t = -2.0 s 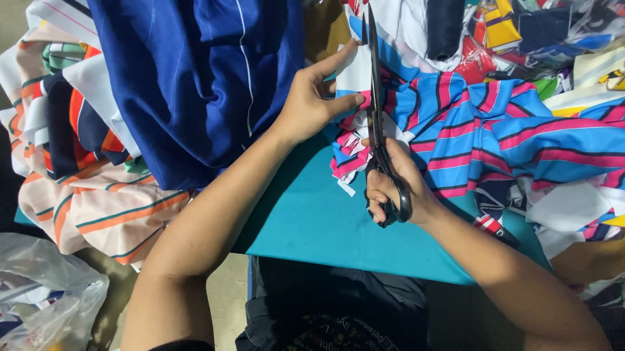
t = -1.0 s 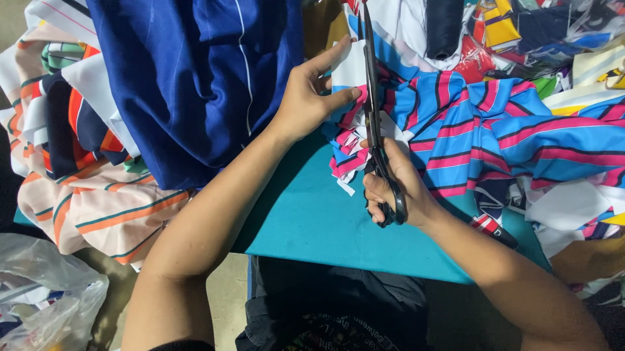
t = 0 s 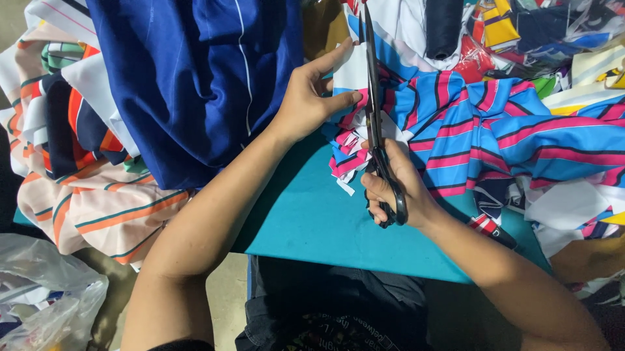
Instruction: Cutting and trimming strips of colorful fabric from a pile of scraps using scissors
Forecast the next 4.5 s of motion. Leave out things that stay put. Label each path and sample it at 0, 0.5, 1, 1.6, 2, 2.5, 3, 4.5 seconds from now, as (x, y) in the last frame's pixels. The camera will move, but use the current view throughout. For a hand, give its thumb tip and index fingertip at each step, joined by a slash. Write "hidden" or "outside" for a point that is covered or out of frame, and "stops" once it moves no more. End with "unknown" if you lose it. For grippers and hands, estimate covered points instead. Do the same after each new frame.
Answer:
large black scissors: (376, 132) (375, 132) (396, 113) (416, 103) (414, 105) (417, 100) stops
blue, pink and white fabric strip: (350, 82) (349, 82) (333, 84) (339, 99) (347, 96) (360, 100) (357, 130) (375, 119)
left hand: (360, 95)/(354, 41) (360, 96)/(353, 41) (327, 63)/(329, 34) (319, 80)/(334, 75) (336, 91)/(351, 78) (353, 94)/(372, 82) (320, 67)/(327, 53) (339, 76)/(350, 63)
right hand: (362, 178)/(359, 148) (354, 173)/(360, 155) (377, 156)/(395, 106) (411, 143)/(431, 110) (408, 134)/(437, 113) (343, 140)/(333, 120) (369, 183)/(370, 193) (389, 158)/(387, 161)

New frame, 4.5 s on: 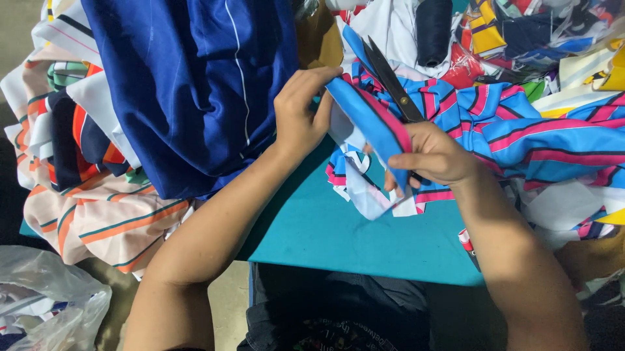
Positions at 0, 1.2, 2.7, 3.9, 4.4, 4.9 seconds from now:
blue, pink and white fabric strip: (369, 125) (397, 125) (352, 123) (367, 152) (371, 148) (369, 143)
left hand: (333, 84)/(343, 72) (372, 131)/(368, 121) (332, 85)/(331, 123) (374, 119)/(357, 135) (363, 111)/(344, 133) (361, 109)/(341, 134)
right hand: (384, 162)/(381, 166) (401, 147)/(383, 132) (359, 155)/(367, 161) (373, 146)/(368, 141) (378, 140)/(380, 150) (374, 130)/(365, 135)

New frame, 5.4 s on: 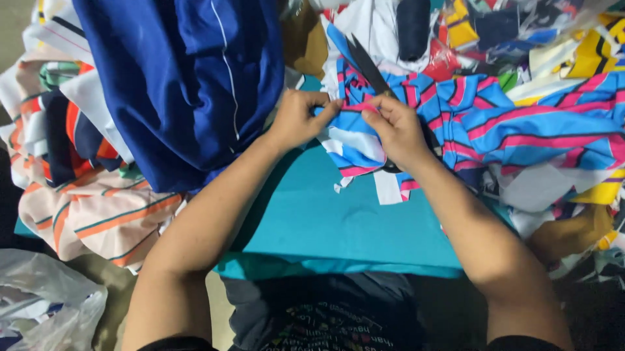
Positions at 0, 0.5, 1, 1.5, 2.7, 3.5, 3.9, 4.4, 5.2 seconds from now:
blue, pink and white fabric strip: (352, 135) (352, 142) (351, 142) (346, 139) (341, 125) (349, 139) (351, 142) (348, 143) (322, 154)
left hand: (341, 100)/(323, 119) (352, 117)/(338, 126) (359, 127)/(362, 127) (337, 122)/(332, 131) (338, 130)/(346, 119) (351, 137)/(363, 133) (339, 136)/(354, 123) (346, 130)/(360, 127) (358, 125)/(367, 122)
right hand: (363, 111)/(359, 109) (358, 119)/(352, 108) (361, 137)/(349, 114) (365, 141)/(358, 140) (364, 123)/(358, 113) (393, 100)/(391, 56) (414, 109)/(392, 86) (397, 129)/(387, 128) (334, 172)/(351, 163)

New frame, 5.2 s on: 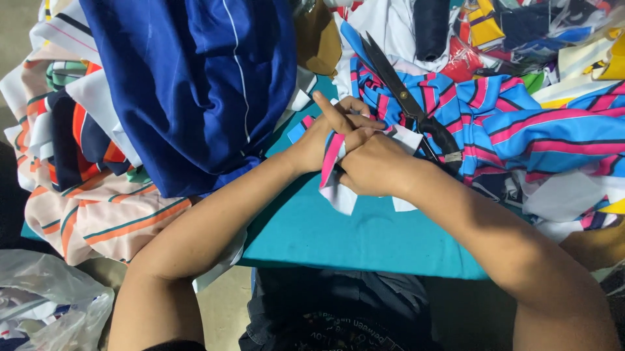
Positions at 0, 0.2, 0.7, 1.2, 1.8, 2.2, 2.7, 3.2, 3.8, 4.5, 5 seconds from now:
blue, pink and white fabric strip: (333, 159) (336, 162) (341, 166) (341, 165) (340, 166) (340, 165) (342, 164) (340, 164) (331, 161) (350, 183) (350, 185)
left hand: (371, 130)/(380, 126) (377, 135)/(381, 128) (377, 137)/(370, 153) (375, 139)/(372, 151) (378, 135)/(372, 152) (378, 137)/(370, 153) (380, 136)/(374, 153) (378, 135)/(372, 151) (355, 116)/(349, 145) (385, 166)/(391, 130) (388, 196)/(385, 99)
right hand: (344, 177)/(362, 167) (343, 186)/(364, 175) (395, 131)/(399, 103) (433, 94)/(430, 65) (417, 103)/(410, 132) (420, 124)/(413, 99) (427, 126)/(408, 119) (459, 112)/(436, 89) (431, 132)/(409, 125) (325, 141)/(343, 83) (321, 138)/(354, 54)

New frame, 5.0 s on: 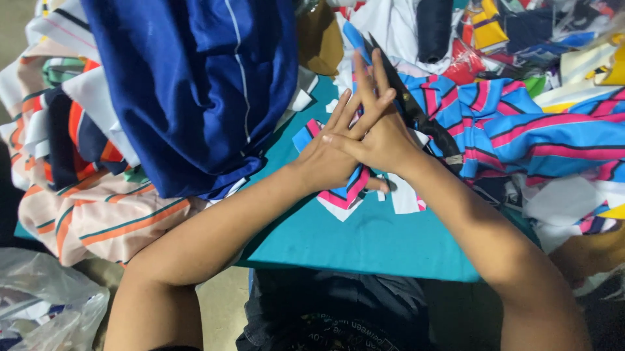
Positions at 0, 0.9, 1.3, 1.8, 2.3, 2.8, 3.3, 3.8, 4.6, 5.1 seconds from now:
blue, pink and white fabric strip: (352, 185) (345, 174) (326, 154) (306, 172) (358, 167) (356, 164) (353, 162) (356, 152) (359, 145) (358, 153)
left hand: (390, 197)/(389, 100) (384, 172)/(374, 161) (365, 166)/(385, 143) (368, 157)/(386, 140) (380, 150)/(384, 138) (373, 139)/(374, 138) (373, 131)/(381, 136) (371, 131)/(381, 126) (368, 126)/(387, 113) (339, 148)/(378, 143)
right hand: (323, 137)/(358, 53) (398, 79)/(433, 52) (362, 70)/(355, 52) (296, 120)/(299, 125) (442, 155)/(459, 108) (446, 109)/(438, 106) (377, 151)/(387, 112) (391, 122)/(389, 122) (442, 106)/(443, 99) (438, 107)/(443, 90)

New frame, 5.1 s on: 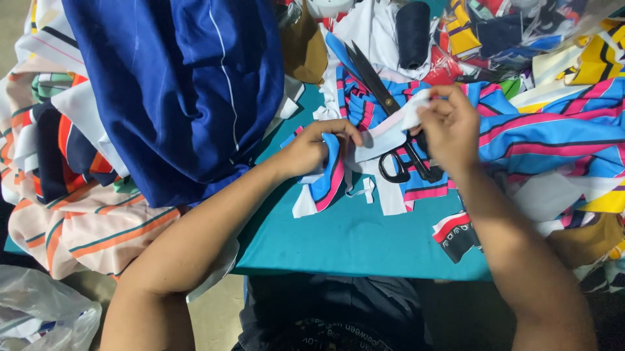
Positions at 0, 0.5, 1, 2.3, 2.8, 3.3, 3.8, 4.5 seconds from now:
blue, pink and white fabric strip: (346, 156) (349, 168) (359, 147) (369, 147) (365, 145) (363, 156) (367, 155) (365, 143)
left hand: (326, 151)/(363, 145) (360, 147)/(369, 129) (361, 149)/(364, 142) (372, 156)/(377, 122) (355, 150)/(352, 139) (373, 169)/(366, 163) (346, 157)/(369, 149) (357, 149)/(365, 149)
right hand: (420, 109)/(424, 93) (337, 191)/(359, 161) (380, 148)/(378, 156) (376, 153)/(379, 153) (383, 135)/(385, 132) (370, 152)/(373, 142) (383, 133)/(394, 93) (378, 138)/(386, 104)

